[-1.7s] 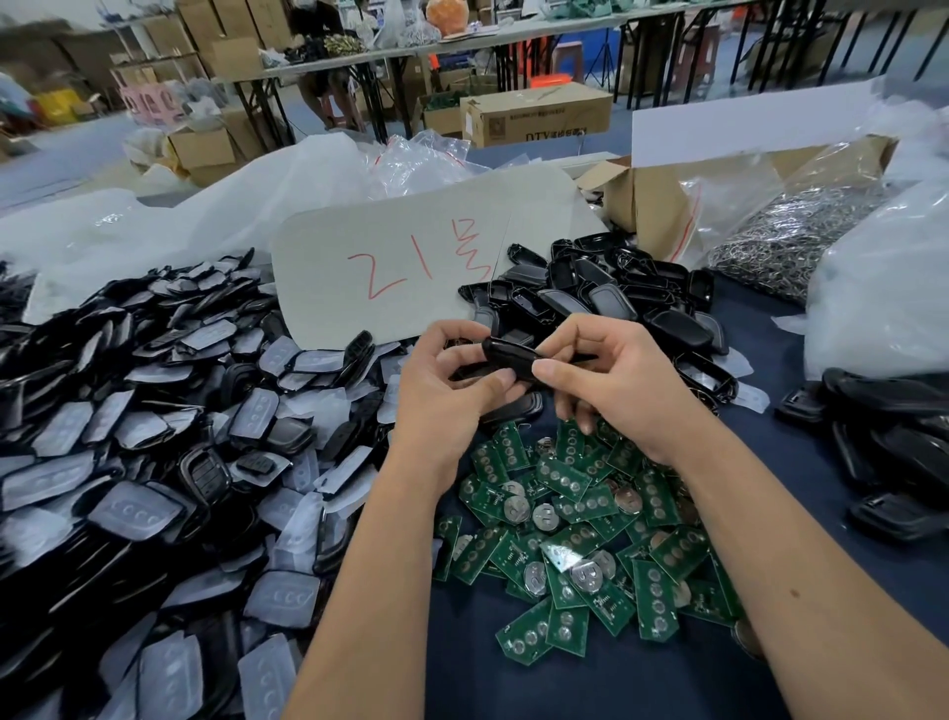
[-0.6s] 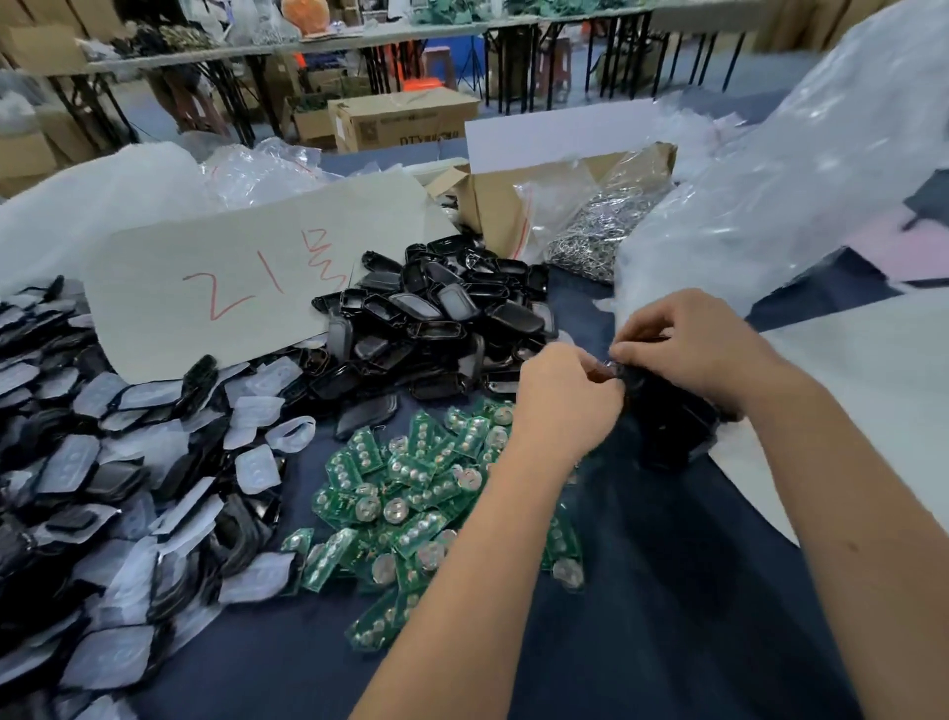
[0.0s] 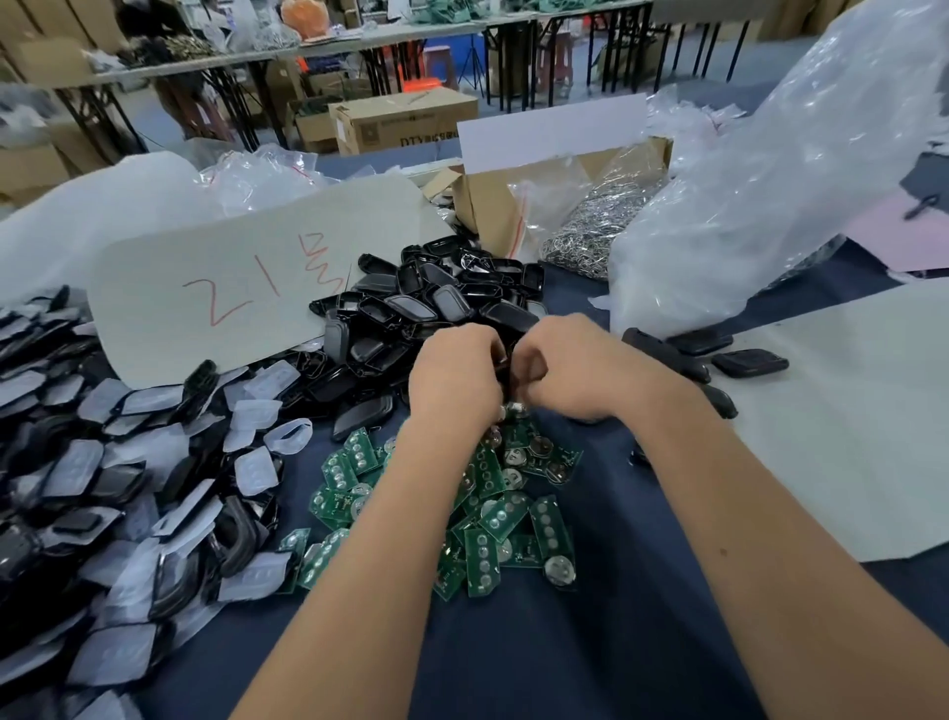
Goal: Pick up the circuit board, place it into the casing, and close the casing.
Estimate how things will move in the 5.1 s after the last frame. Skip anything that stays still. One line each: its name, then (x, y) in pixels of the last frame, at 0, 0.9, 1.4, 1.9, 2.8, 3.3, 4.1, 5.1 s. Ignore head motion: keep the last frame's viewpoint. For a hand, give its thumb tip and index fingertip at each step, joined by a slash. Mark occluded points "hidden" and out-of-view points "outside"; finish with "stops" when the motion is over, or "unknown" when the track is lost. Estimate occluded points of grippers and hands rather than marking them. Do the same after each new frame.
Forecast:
black key fob casing: (504, 371) (362, 385) (345, 381) (358, 374) (361, 370) (362, 370) (319, 353) outside
green circuit board: hidden (387, 364) (378, 344) (368, 346) (365, 364) (365, 367) (321, 350) outside
left hand: (492, 381)/(504, 359) (344, 392)/(342, 347) (333, 366)/(321, 367) (327, 363)/(343, 354) (349, 363)/(344, 354) (355, 369)/(348, 360) (320, 358)/(309, 351) outside
right hand: (525, 392)/(522, 393) (392, 389)/(418, 374) (370, 334)/(356, 346) (380, 347)/(369, 331) (377, 351)/(381, 354) (375, 353)/(378, 354) (335, 358)/(337, 345) (138, 427)/(128, 426)

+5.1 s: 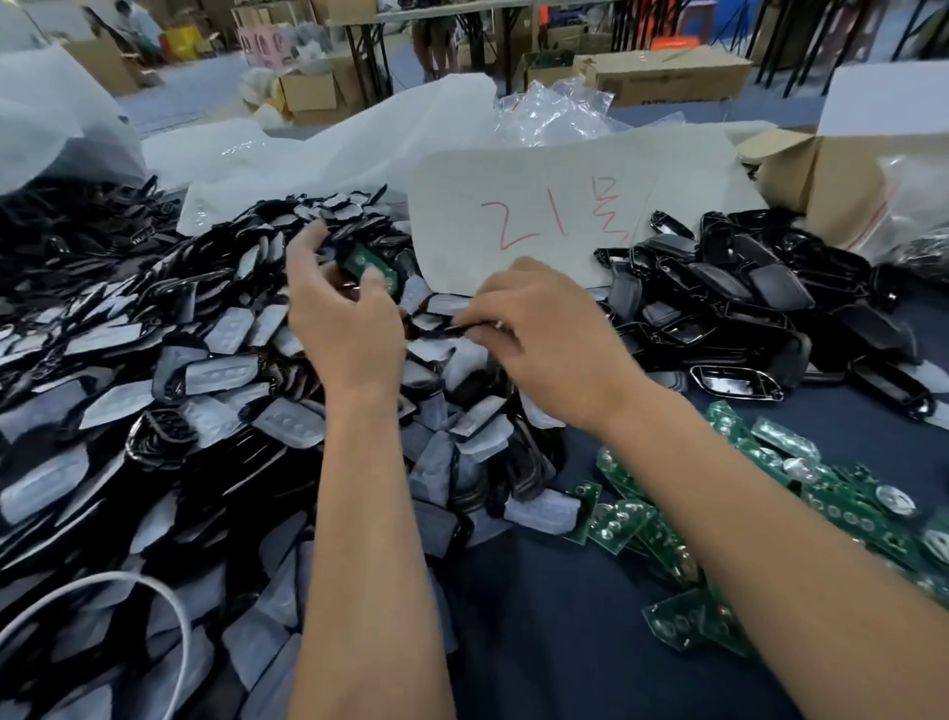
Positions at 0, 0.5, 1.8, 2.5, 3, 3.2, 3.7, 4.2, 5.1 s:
black key fob casing: (365, 269) (685, 336) (683, 326) (653, 322) (650, 323) (655, 325) (659, 326) (700, 335) (714, 346)
green circuit board: (369, 269) hidden hidden (653, 322) (650, 323) (655, 325) (659, 326) hidden hidden
black key fob cover with button pad: hidden (702, 318) (717, 319) (714, 331) (706, 333) (707, 333) (705, 338) (715, 328) (719, 339)
left hand: (366, 275)/(335, 228) (699, 321)/(713, 331) (689, 333)/(674, 351) (660, 324)/(639, 295) (658, 323)/(642, 292) (665, 329)/(646, 293) (667, 330)/(649, 289) (699, 334)/(704, 325) (689, 364)/(698, 328)
right hand: (469, 326)/(457, 322) (708, 332)/(710, 329) (700, 318)/(707, 314) (747, 312)/(707, 306) (737, 316)/(700, 305) (739, 315)/(701, 308) (729, 320)/(701, 313) (714, 318)/(715, 315) (716, 352)/(730, 327)

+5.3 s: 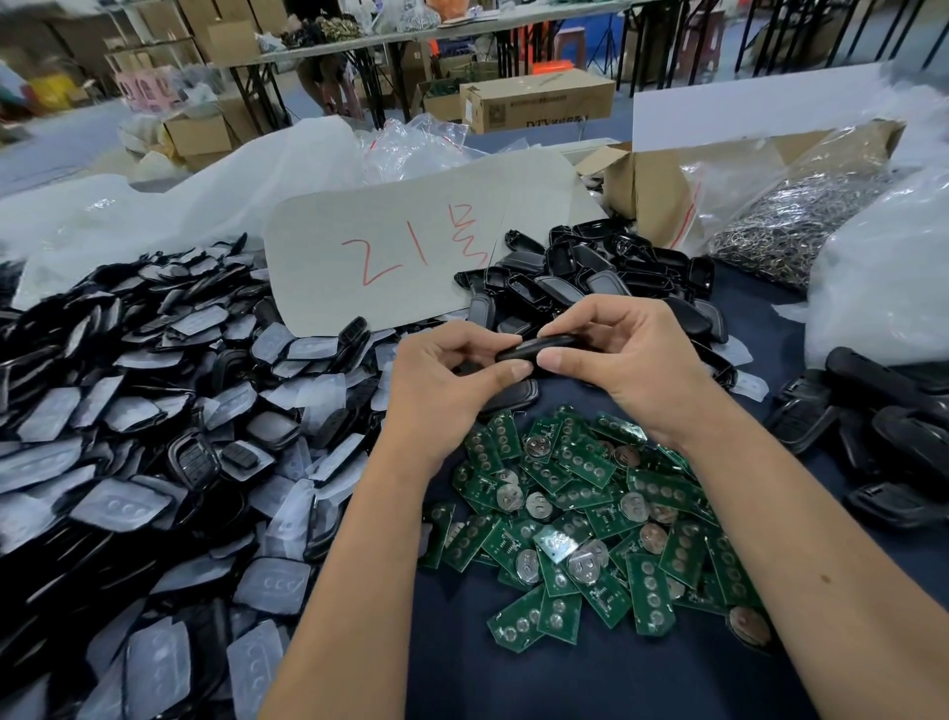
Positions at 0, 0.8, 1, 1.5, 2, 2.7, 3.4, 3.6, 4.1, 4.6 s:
black key fob casing: (534, 353) (553, 351) (537, 345) (509, 345) (520, 343) (507, 349) (522, 356) (568, 370) (820, 388) (820, 399)
black key fob cover with button pad: (535, 346) (555, 345) (539, 341) (508, 341) (521, 339) (507, 346) (522, 349) (568, 363) (820, 382) (820, 392)
left hand: (528, 368)/(518, 345) (531, 379)/(514, 325) (526, 362)/(496, 321) (520, 366)/(508, 349) (501, 342)/(513, 313) (495, 356)/(498, 319) (515, 372)/(490, 353) (562, 379)/(531, 362) (835, 397)/(809, 373) (605, 361)/(610, 343)
right hand: (542, 361)/(545, 340) (526, 365)/(529, 350) (536, 335)/(544, 313) (528, 335)/(529, 359) (537, 335)/(514, 362) (528, 331)/(544, 361) (539, 338)/(548, 362) (587, 345)/(596, 372) (839, 354)/(849, 356) (628, 363)/(622, 361)

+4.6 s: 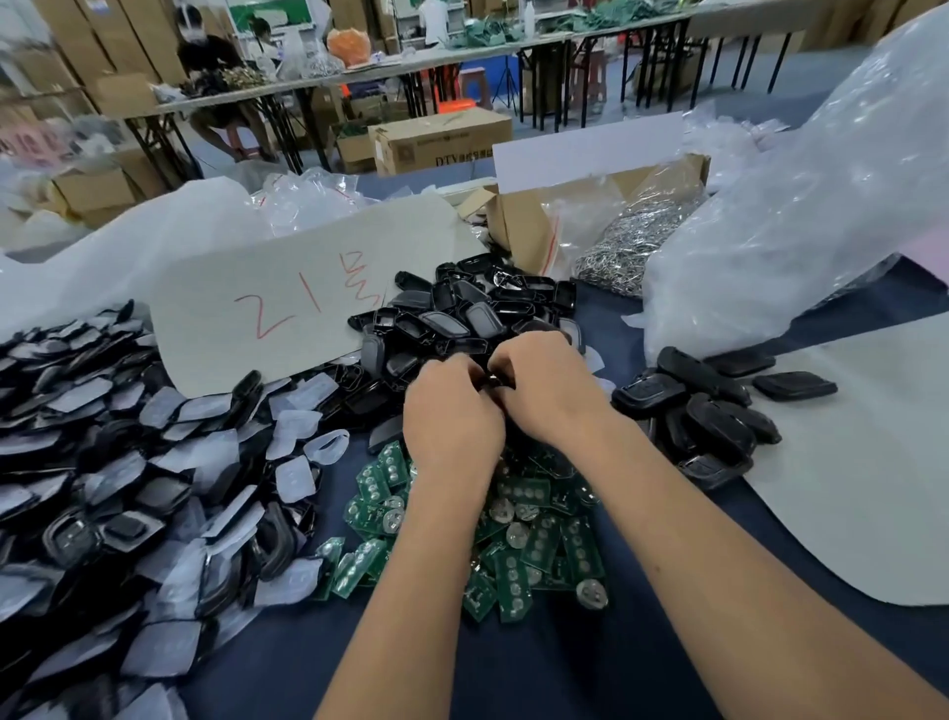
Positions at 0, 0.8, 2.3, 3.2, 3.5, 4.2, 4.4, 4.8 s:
black key fob casing: (486, 380) (311, 374) (375, 384) (378, 386) (378, 387) (335, 373) (229, 379) (46, 437)
green circuit board: hidden hidden (391, 361) (383, 371) (384, 380) (342, 377) (241, 385) (170, 406)
left hand: (477, 385)/(482, 368) (331, 363)/(325, 354) (358, 381)/(353, 384) (354, 375)/(355, 381) (368, 380)/(354, 385) (336, 368)/(324, 374) (228, 368)/(226, 368) (31, 417)/(32, 426)
right hand: (498, 384)/(494, 383) (381, 468)/(396, 447) (388, 348)/(405, 348) (379, 360)/(399, 360) (377, 372)/(402, 374) (348, 374)/(352, 372) (253, 377)/(266, 380) (177, 411)/(137, 404)

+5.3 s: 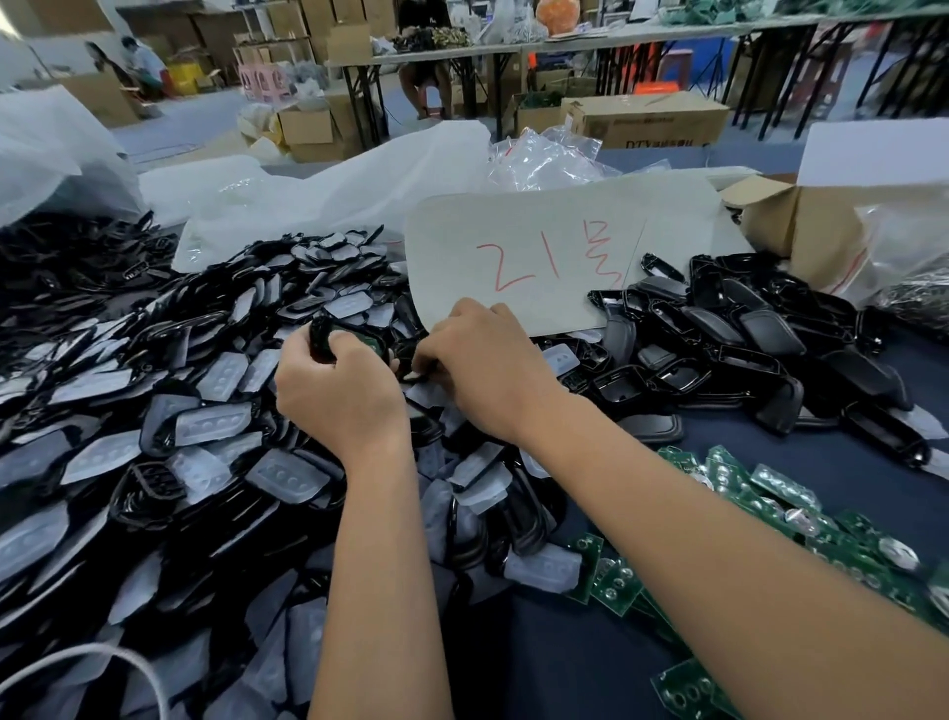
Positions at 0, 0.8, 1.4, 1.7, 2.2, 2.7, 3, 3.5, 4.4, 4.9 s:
black key fob casing: (344, 341) (347, 339) (415, 340) (566, 374) (641, 401) (620, 402) (638, 398) (644, 410) (644, 403) hidden
green circuit board: (363, 343) (365, 340) (420, 340) (565, 376) (593, 388) (620, 400) (628, 404) (642, 410) hidden hidden
black key fob cover with button pad: hidden (474, 374) (482, 332) (598, 360) (663, 386) (667, 373) (695, 361) (684, 357) (685, 358) (704, 346)
left hand: (334, 346)/(356, 338) (335, 347)/(348, 330) (396, 336)/(432, 312) (579, 331)/(586, 360) (652, 377)/(639, 397) (645, 357)/(651, 386) (666, 355)/(675, 371) (669, 365)/(693, 385) (662, 364)/(673, 380) (683, 362)/(680, 376)
right hand: (451, 358)/(413, 360) (468, 377)/(452, 362) (495, 328)/(484, 334) (603, 355)/(590, 356) (667, 380)/(673, 345) (678, 385)/(678, 369) (697, 367)/(705, 375) (697, 373)/(690, 342) (714, 364)/(704, 332) (694, 350)/(692, 341)

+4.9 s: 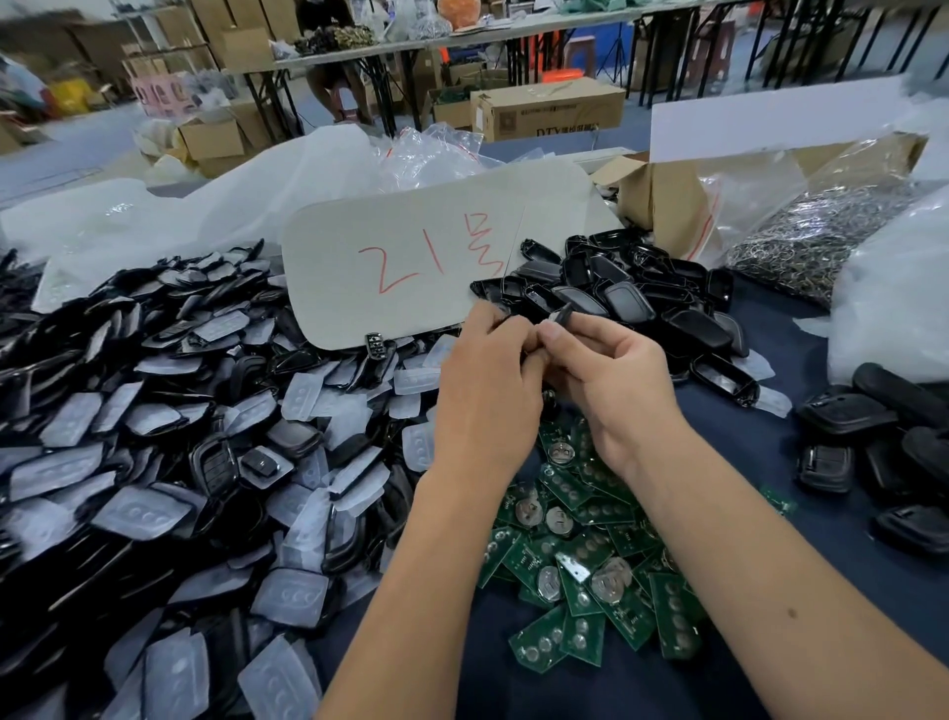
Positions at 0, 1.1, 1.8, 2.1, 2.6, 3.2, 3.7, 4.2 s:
black key fob casing: hidden (498, 350) (537, 352) (549, 353) (548, 356) (545, 352) (549, 358) (537, 360)
black key fob cover with button pad: (555, 324) (545, 348) (549, 341) (560, 344) (556, 352) (548, 346) (552, 351) (539, 354)
left hand: (535, 341)/(534, 355) (504, 351)/(487, 345) (539, 348)/(537, 339) (571, 370)/(568, 334) (548, 372)/(554, 344) (543, 368)/(532, 349) (537, 379)/(527, 364) (514, 347)/(515, 346)
right hand: (544, 329)/(547, 320) (561, 338)/(535, 328) (551, 347)/(547, 340) (555, 335)/(556, 341) (567, 338)/(552, 317) (574, 347)/(558, 334) (555, 365)/(552, 341) (542, 368)/(536, 333)

